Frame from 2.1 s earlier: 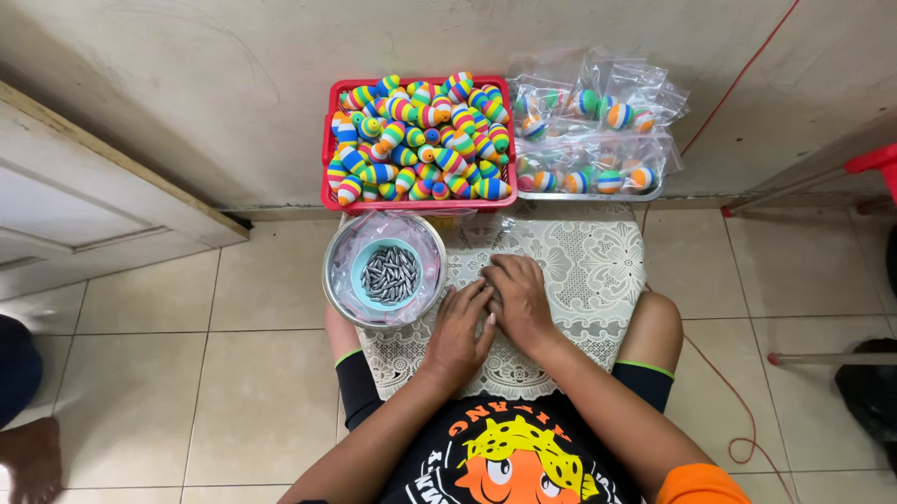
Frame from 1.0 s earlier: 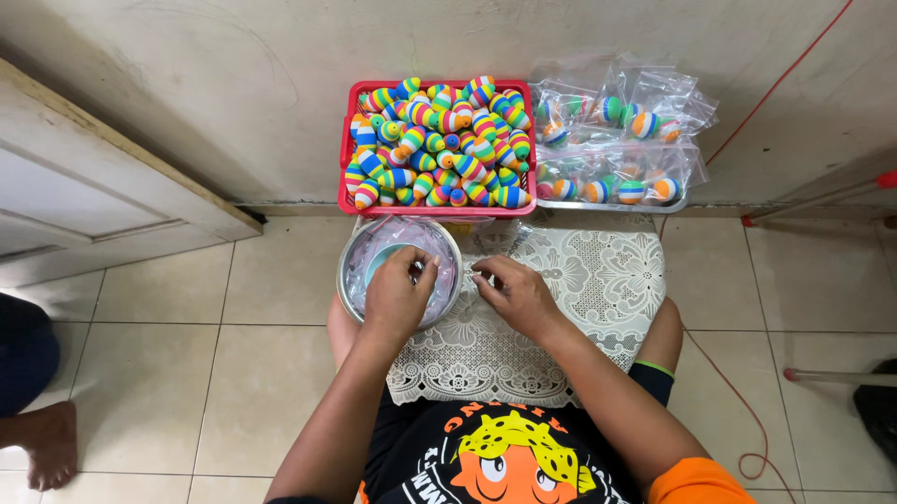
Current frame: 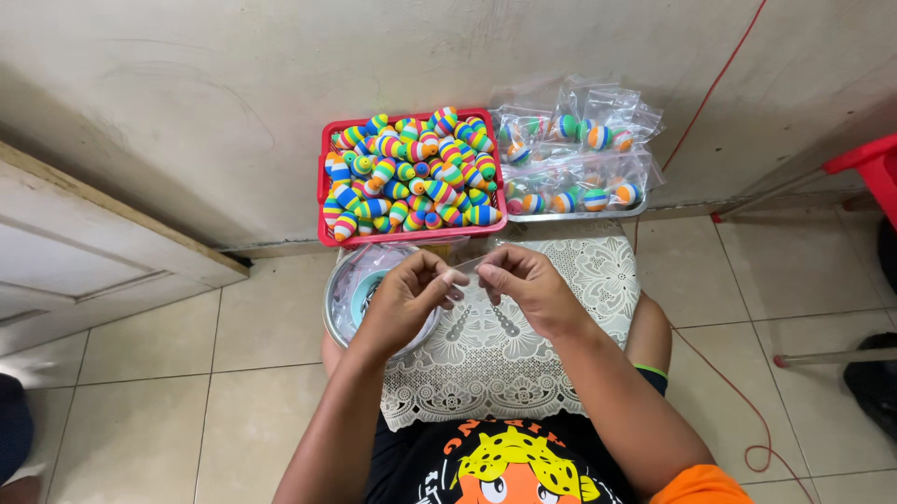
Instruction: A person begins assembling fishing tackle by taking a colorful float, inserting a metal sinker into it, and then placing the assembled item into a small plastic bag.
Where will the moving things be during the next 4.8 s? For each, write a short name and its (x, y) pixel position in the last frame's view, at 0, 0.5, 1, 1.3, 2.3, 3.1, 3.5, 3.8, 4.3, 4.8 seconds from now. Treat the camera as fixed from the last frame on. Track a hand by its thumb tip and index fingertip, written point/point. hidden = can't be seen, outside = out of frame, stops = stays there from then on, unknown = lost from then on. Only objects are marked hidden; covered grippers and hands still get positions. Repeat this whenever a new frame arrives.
small clear zip bag: (467, 266) (472, 281) (476, 283) (479, 283) (477, 270) (503, 263) (499, 262) (497, 264) (491, 264) (487, 261)
left hand: (453, 275)/(451, 273) (448, 283)/(453, 286) (453, 283)/(457, 283) (458, 288)/(455, 289) (450, 284)/(433, 256) (501, 289)/(496, 275) (486, 278)/(491, 270) (491, 278)/(490, 274) stops
right hand: (482, 268)/(479, 268) (493, 273)/(491, 274) (498, 273)/(495, 274) (504, 272)/(502, 274) (508, 279)/(504, 280) (496, 269)/(499, 280) (498, 271)/(492, 273) (485, 280)/(488, 284) (490, 277)/(485, 278) (486, 275)/(483, 279)

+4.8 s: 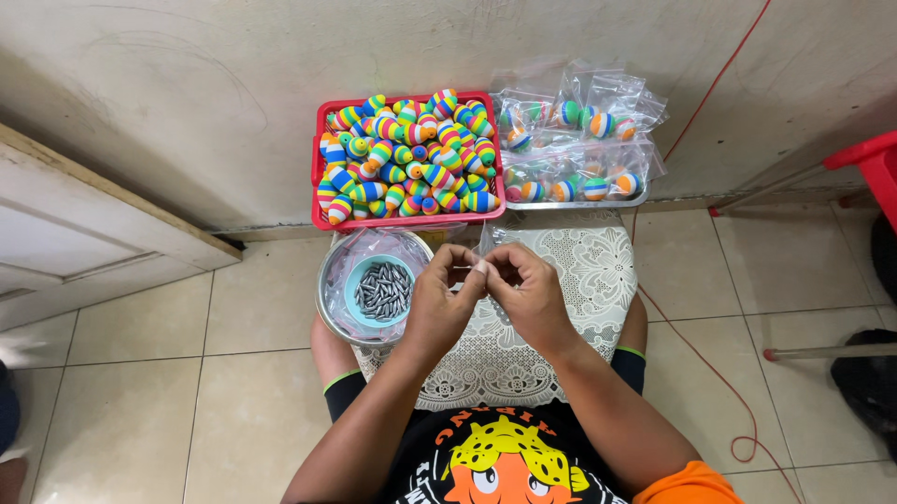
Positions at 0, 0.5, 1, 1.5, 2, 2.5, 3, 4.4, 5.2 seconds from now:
small clear zip bag: (485, 251) (477, 262) (465, 258) (480, 265) (486, 252) (487, 256) (495, 259) (470, 291) (448, 290)
left hand: (482, 266)/(480, 262) (472, 265)/(469, 272) (464, 272)/(456, 282) (487, 284)/(475, 298) (466, 258)/(467, 258) (496, 287)/(493, 234) (499, 287)/(495, 245) (490, 294)/(487, 264) (475, 300)/(448, 263)
right hand: (483, 265)/(480, 269) (492, 263)/(493, 264) (488, 279)/(470, 273) (486, 281)/(484, 278) (511, 261)/(489, 267) (485, 269)/(475, 269) (496, 276)/(491, 272) (476, 300)/(467, 286) (469, 202)/(473, 183)

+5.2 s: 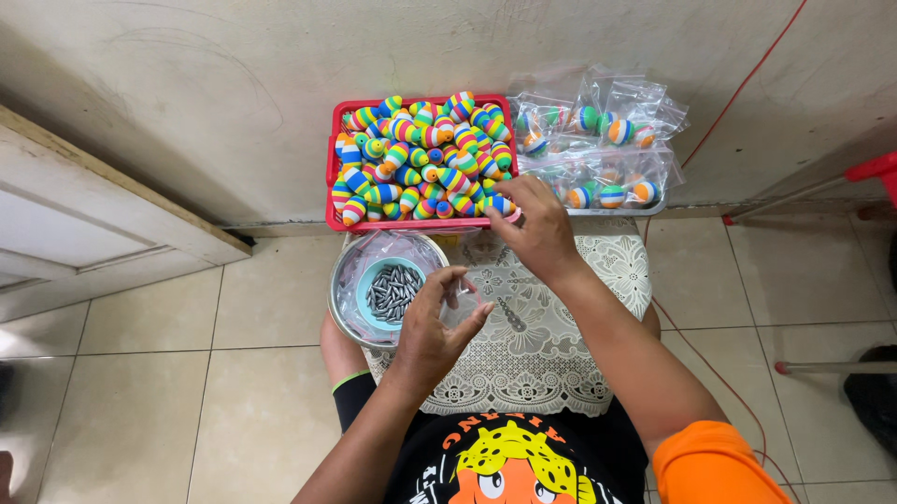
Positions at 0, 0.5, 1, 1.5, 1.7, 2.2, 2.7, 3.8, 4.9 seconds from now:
small clear zip bag: (464, 295) (459, 293) (454, 288) (482, 248) (487, 250) (492, 254) (498, 254) (492, 256) (500, 280)
rainbow striped float: hidden hidden hidden (513, 234) (510, 242) (505, 250) (505, 252) (481, 260) (498, 290)
left hand: (492, 307)/(465, 268) (481, 307)/(456, 264) (476, 301)/(450, 259) (496, 267)/(473, 220) (504, 270)/(484, 224) (510, 271)/(499, 225) (511, 269)/(503, 227) (493, 267)/(480, 242) (500, 278)/(503, 271)
right hand: (487, 207)/(492, 188) (443, 189)/(454, 162) (446, 187)/(459, 165) (521, 244)/(528, 218) (516, 253)/(523, 226) (515, 257)/(515, 234) (495, 271)/(517, 240) (507, 269)/(506, 263) (515, 289)/(515, 286)

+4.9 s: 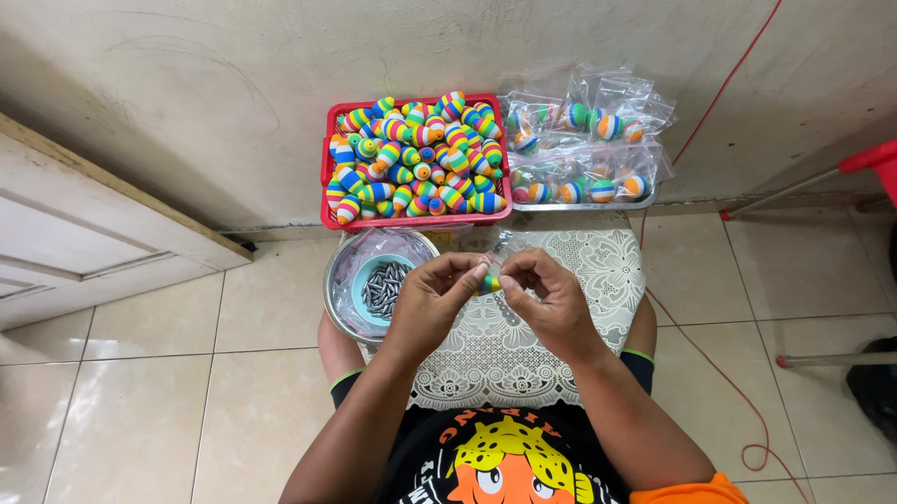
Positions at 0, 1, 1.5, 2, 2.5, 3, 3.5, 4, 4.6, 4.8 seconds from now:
small clear zip bag: (489, 272) (484, 284) (482, 279) (485, 282) (485, 287) (485, 292) (484, 292) (480, 293) (473, 287) (473, 288)
rainbow striped float: (488, 281) (482, 296) (478, 286) (483, 291) (486, 299) (486, 306) (483, 305) (478, 304) (469, 293) (468, 292)
left hand: (489, 270)/(492, 263) (487, 277)/(488, 276) (474, 266)/(478, 275) (486, 273)/(485, 275) (488, 281)/(483, 280) (484, 284)/(485, 286) (480, 283)/(482, 288) (473, 283)/(475, 288) (462, 272)/(462, 278) (458, 274)/(460, 279)
right hand: (504, 280)/(503, 276) (492, 287)/(494, 288) (494, 279)/(494, 278) (489, 279)/(488, 275) (490, 287)/(490, 285) (487, 292)/(488, 292) (488, 293)/(488, 293) (484, 297)/(484, 297) (489, 297)/(490, 300) (489, 297)/(490, 303)

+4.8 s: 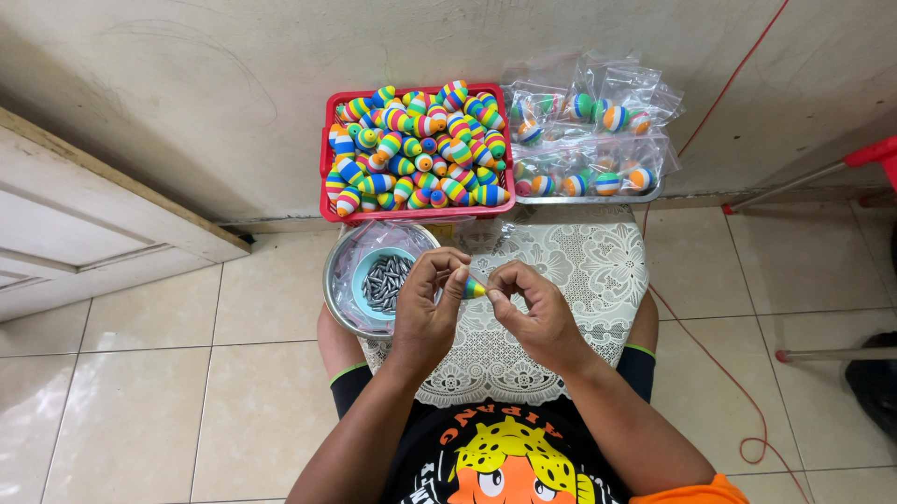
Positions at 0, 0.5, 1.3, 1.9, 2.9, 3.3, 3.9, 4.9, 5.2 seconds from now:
small clear zip bag: (476, 283) (497, 312) (526, 241) (510, 230) stops
rainbow striped float: (471, 287) (497, 315) (534, 237) (507, 224) stops
small clear zip bag: hidden hidden hidden hidden hidden hidden hidden (363, 230) (386, 237)
left hand: (461, 268)/(463, 273) (493, 305)/(493, 309) (516, 312)/(490, 272) (510, 323)/(493, 286) (392, 295)/(396, 287) (423, 311)/(412, 292) (371, 239)/(365, 219) (353, 224)/(345, 218) (362, 233)/(349, 231)
right hand: (492, 292)/(493, 298) (495, 335)/(497, 306) (545, 250)/(549, 250) (512, 222)/(515, 221) (513, 273)/(515, 270) (496, 283)/(496, 282) (493, 292)/(492, 291) (499, 294)/(498, 294) (499, 297)/(497, 298)

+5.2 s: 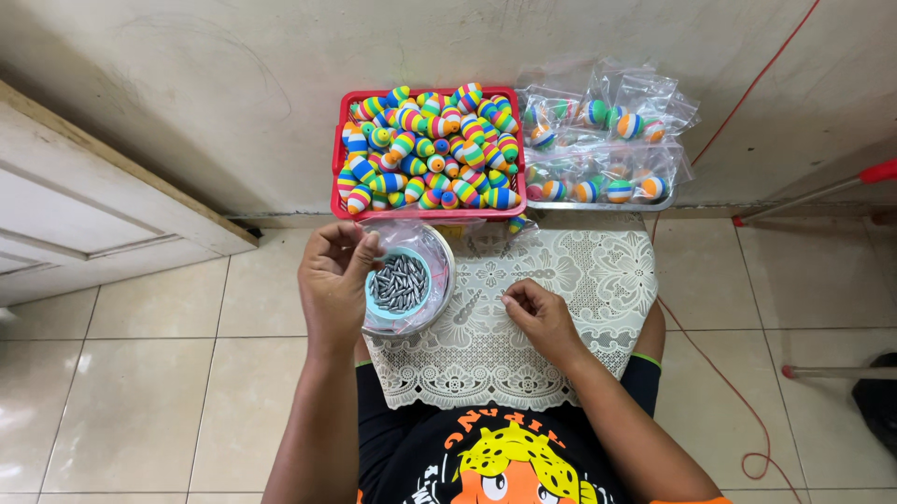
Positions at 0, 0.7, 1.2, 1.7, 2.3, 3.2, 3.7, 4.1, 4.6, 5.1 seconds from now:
small clear zip bag: (397, 238) (488, 284) (503, 292) (496, 282) (495, 282) (502, 289) (503, 287) (501, 294) (494, 277) (486, 280)
left hand: (374, 233)/(360, 231) (495, 291)/(488, 304) (495, 297)/(505, 287) (495, 294)/(493, 286) (496, 288)/(496, 282) (509, 306)/(497, 299) (503, 307)/(503, 293) (494, 303)/(496, 290) (490, 297)/(486, 291) (486, 297)/(479, 288)
right hand: (506, 302)/(504, 303) (489, 311)/(493, 307) (513, 293)/(507, 291) (500, 299)/(501, 301) (507, 294)/(506, 287) (505, 295)/(492, 291) (511, 294)/(498, 281) (509, 298)/(491, 290) (508, 300)/(512, 278) (504, 302)/(486, 299)

